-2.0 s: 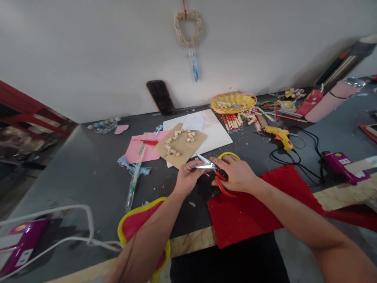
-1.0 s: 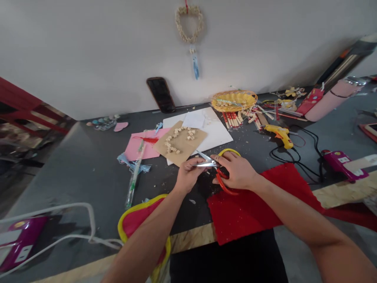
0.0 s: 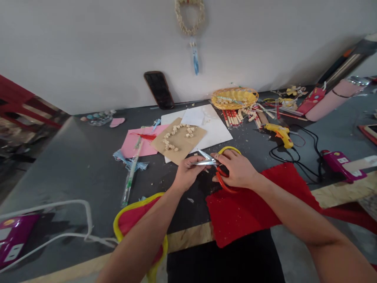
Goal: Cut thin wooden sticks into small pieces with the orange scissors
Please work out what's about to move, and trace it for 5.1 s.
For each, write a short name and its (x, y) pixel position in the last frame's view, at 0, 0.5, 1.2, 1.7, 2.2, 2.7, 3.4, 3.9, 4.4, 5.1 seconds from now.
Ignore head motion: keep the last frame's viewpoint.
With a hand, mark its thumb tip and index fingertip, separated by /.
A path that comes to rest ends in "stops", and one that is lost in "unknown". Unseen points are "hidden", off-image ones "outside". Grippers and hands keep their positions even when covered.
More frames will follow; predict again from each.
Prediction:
orange and yellow scissors: (216, 163) (216, 164) (216, 166) (217, 164) (217, 165) (242, 140) (238, 144) stops
thin wooden stick: (206, 161) (206, 161) (206, 163) (207, 162) (207, 162) (205, 159) (201, 154) hidden hidden hidden
left hand: (208, 164)/(209, 165) (208, 160)/(209, 162) (209, 162)/(209, 164) (208, 163)/(209, 165) (208, 161)/(208, 165) (207, 158)/(205, 158) (201, 156)/(200, 155) (207, 162)/(205, 165) (209, 166)/(209, 170) (202, 161)/(207, 159)
right hand: (213, 180)/(212, 155) (212, 176)/(212, 155) (213, 179)/(212, 156) (213, 181)/(212, 156) (213, 176)/(213, 156) (240, 146)/(245, 132) (240, 150)/(240, 141) (193, 135)/(188, 132) (158, 122)/(158, 124) (184, 119)/(186, 122)

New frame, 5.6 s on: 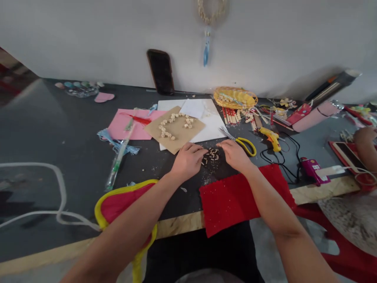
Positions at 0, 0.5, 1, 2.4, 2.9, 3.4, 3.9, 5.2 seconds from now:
orange and yellow scissors: (236, 141) (236, 141) (236, 141) (236, 141) (236, 141) (235, 142) (217, 146) (213, 151)
small cut wooden piece: hidden hidden hidden hidden (208, 155) (201, 149) (196, 141) (195, 144)
left hand: (201, 155)/(208, 152) (205, 158)/(211, 155) (201, 154)/(206, 152) (206, 157)/(209, 156) (209, 155)/(209, 157) (202, 150)/(201, 149) (196, 144)/(194, 143) (196, 144)/(196, 146)
right hand: (225, 148)/(215, 145) (222, 152)/(215, 154) (221, 151)/(215, 151) (218, 155)/(218, 157) (222, 149)/(219, 144) (236, 147)/(239, 139) (212, 166)/(215, 139) (211, 165)/(210, 143)

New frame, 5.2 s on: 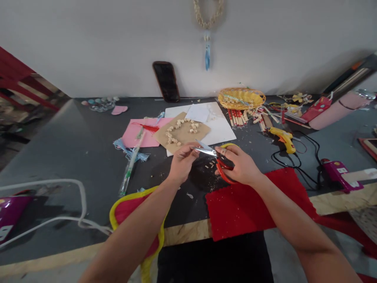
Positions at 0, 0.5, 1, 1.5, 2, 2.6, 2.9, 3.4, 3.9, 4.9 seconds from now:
orange and yellow scissors: (218, 156) (218, 158) (218, 160) (221, 153) (218, 158) (241, 145) stops
small cut wooden piece: (199, 150) (200, 153) (200, 154) (201, 149) (200, 152) (209, 158) (199, 151) hidden hidden hidden
left hand: (200, 150)/(200, 152) (203, 152)/(202, 152) (204, 154)/(202, 154) (201, 150)/(201, 152) (202, 153)/(200, 151) (208, 158)/(210, 158) (194, 150)/(201, 147) (198, 154)/(204, 150) (202, 154)/(204, 151) (193, 144)/(195, 153)
right hand: (217, 170)/(215, 148) (217, 172)/(214, 149) (217, 172)/(213, 151) (219, 167)/(217, 147) (217, 171)/(214, 150) (239, 152)/(243, 135) (240, 150)/(242, 141) (223, 159)/(215, 156) (218, 161)/(212, 155) (206, 143)/(205, 140)

